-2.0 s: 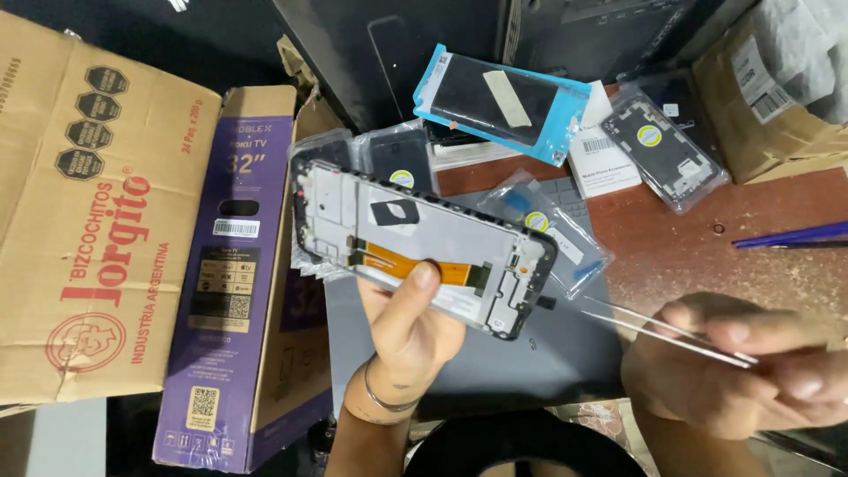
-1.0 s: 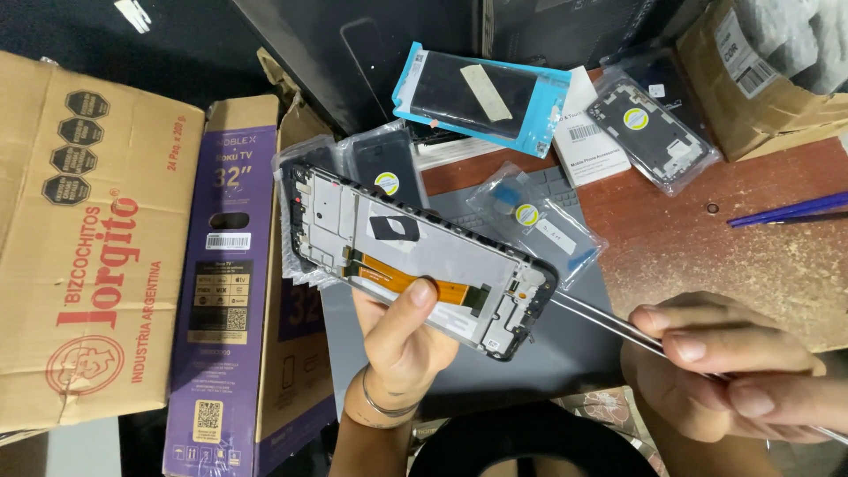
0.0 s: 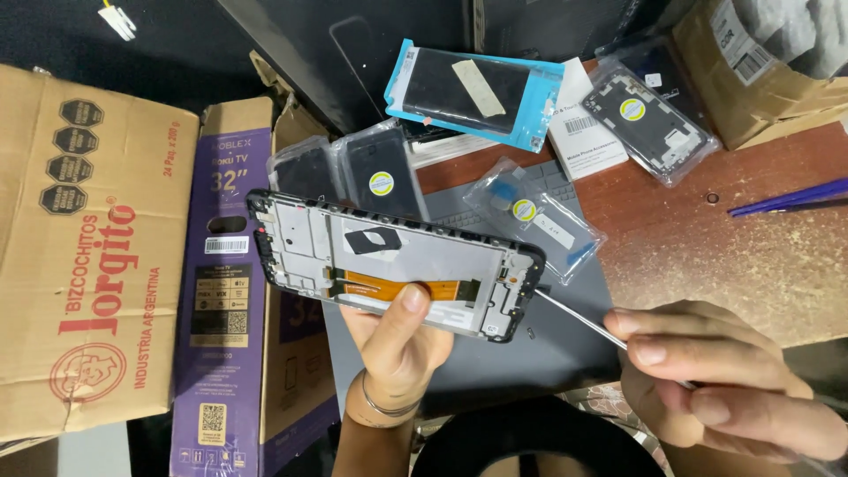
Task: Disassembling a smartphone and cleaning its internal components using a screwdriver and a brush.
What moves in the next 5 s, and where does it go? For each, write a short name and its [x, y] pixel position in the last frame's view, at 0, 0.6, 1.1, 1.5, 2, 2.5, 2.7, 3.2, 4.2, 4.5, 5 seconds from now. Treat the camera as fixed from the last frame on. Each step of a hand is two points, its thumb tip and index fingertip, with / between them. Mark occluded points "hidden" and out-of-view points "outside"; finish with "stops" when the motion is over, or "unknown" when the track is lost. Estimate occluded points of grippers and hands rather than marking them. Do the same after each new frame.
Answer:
smartphone frame with orange flex cable: [395, 265] [421, 262] [428, 264] [423, 261] [413, 257] [404, 254] [401, 254] [404, 255] [406, 243] [386, 242] [366, 247]
metal tweezers: [649, 358] [714, 262] [653, 377] [654, 384] [643, 393] [629, 383] [618, 384] [614, 364] [566, 371] [542, 380] [539, 393]
left hand: [414, 290]/[361, 214] [431, 289]/[420, 234] [432, 291]/[414, 229] [428, 293]/[407, 233] [417, 285]/[392, 223] [410, 284]/[376, 217] [408, 282]/[362, 210] [412, 278]/[352, 207] [403, 259]/[365, 201] [383, 260]/[339, 201] [367, 266]/[314, 205]
right hand: [672, 387]/[683, 398] [774, 308]/[787, 334] [689, 399]/[663, 391] [734, 468]/[761, 433] [650, 396]/[664, 411] [638, 417]/[632, 396] [634, 410]/[622, 393] [635, 406]/[618, 371] [581, 413]/[606, 432] [553, 418]/[572, 443] [556, 432]/[572, 431]

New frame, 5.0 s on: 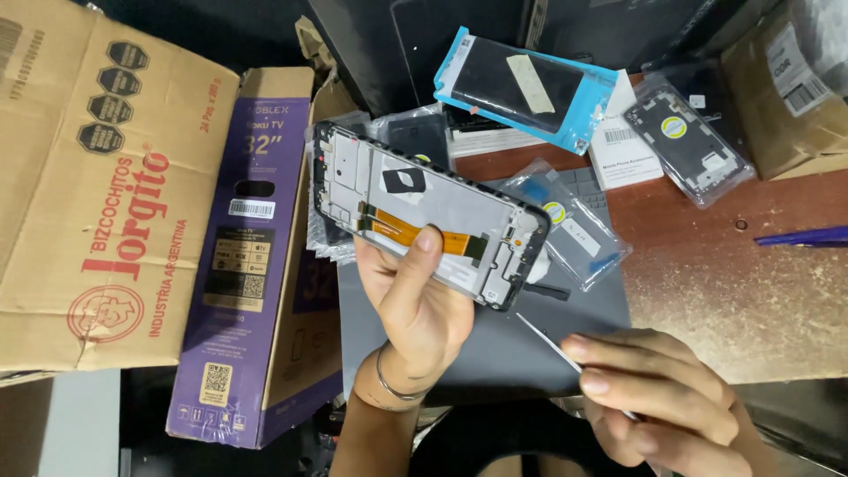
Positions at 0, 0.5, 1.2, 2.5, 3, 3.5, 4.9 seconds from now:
smartphone frame with orange flex cable: [428, 216] [442, 216] [442, 216] [460, 232] [454, 230] [386, 228] [382, 256]
metal tweezers: [592, 382] [598, 376] [600, 378] [724, 303] [707, 348] hidden hidden
black cleaning brush: [543, 290] [543, 290] [543, 290] hidden hidden [542, 294] [666, 338]
left hand: [429, 235]/[379, 168] [441, 237]/[384, 170] [443, 238]/[386, 171] [474, 268]/[414, 198] [480, 273]/[393, 196] [428, 273]/[319, 211] [399, 292]/[338, 214]
right hand: [610, 421]/[624, 422] [620, 413]/[614, 397] [621, 413]/[611, 400] [770, 340]/[736, 347] [758, 405]/[757, 374] [566, 255]/[555, 248] [678, 365]/[682, 303]

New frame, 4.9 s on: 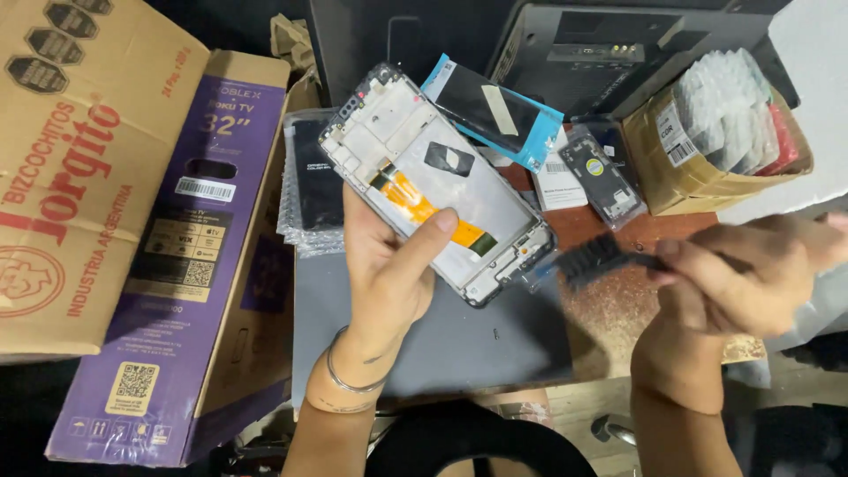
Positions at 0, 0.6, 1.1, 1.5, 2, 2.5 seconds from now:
smartphone frame with orange flex cable: [435, 186] [439, 189] [437, 186] [440, 176] [451, 177] [470, 199]
black cleaning brush: [649, 261] [622, 275] [601, 275] [631, 227] [612, 260] [620, 273]
left hand: [450, 217]/[394, 146] [458, 224]/[406, 158] [461, 221]/[403, 154] [466, 214]/[406, 143] [474, 210]/[414, 146] [494, 240]/[428, 173]
right hand: [651, 289]/[649, 247] [623, 293]/[611, 256] [649, 286]/[629, 255] [633, 300]/[631, 221] [628, 291]/[604, 239] [646, 303]/[612, 252]

